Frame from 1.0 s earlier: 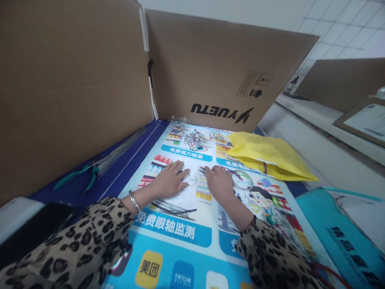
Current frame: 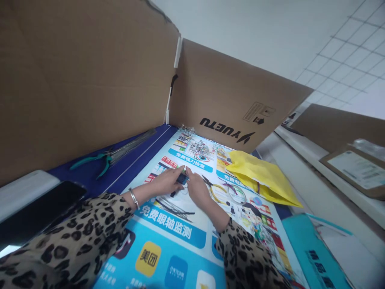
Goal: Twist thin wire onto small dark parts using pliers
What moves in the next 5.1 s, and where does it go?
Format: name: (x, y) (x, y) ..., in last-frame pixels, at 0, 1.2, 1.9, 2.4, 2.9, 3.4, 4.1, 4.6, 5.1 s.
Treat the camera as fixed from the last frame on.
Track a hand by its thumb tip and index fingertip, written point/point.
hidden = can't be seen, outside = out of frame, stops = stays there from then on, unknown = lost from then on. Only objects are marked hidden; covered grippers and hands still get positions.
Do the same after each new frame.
left hand: (182, 187)/(187, 168) (186, 182)/(188, 172) (185, 180)/(187, 172) (185, 180)/(187, 172) (186, 181)/(187, 172) (170, 165)/(168, 165) (163, 164)/(163, 164) (158, 157)/(157, 159) (170, 155)/(170, 156)
right hand: (189, 182)/(187, 168) (188, 182)/(190, 168) (188, 182)/(190, 168) (191, 180)/(191, 168) (190, 182)/(190, 169) (190, 182)/(187, 172) (189, 182)/(187, 172) (183, 172)/(184, 164) (190, 165)/(189, 158)

